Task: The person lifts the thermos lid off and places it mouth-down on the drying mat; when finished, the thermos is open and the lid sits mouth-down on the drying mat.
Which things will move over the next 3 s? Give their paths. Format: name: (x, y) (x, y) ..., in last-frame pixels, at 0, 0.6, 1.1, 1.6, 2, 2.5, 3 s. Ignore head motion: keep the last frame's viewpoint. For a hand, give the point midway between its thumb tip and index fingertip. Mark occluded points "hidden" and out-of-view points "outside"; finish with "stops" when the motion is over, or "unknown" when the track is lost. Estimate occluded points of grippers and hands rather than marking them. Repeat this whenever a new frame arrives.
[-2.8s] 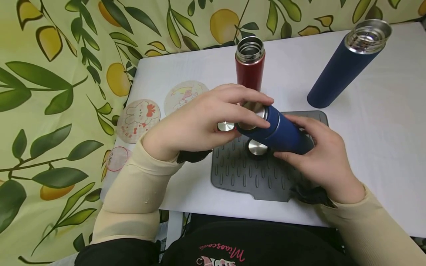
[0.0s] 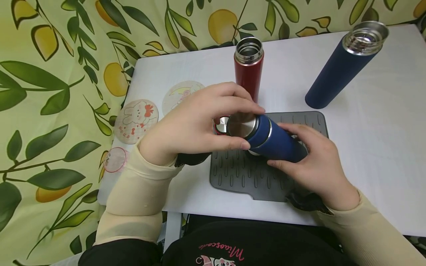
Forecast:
blue thermos body: (281, 143) (281, 143) (276, 147) (302, 133) (363, 117) (399, 125) hidden
blue thermos lid with steel top: (249, 128) (250, 126) (242, 136) (218, 122) (221, 139) (221, 155) hidden
left hand: (258, 128) (254, 130) (254, 138) (224, 116) (224, 140) (228, 156) unknown
right hand: (276, 145) (277, 145) (275, 150) (306, 141) (356, 125) (419, 124) unknown

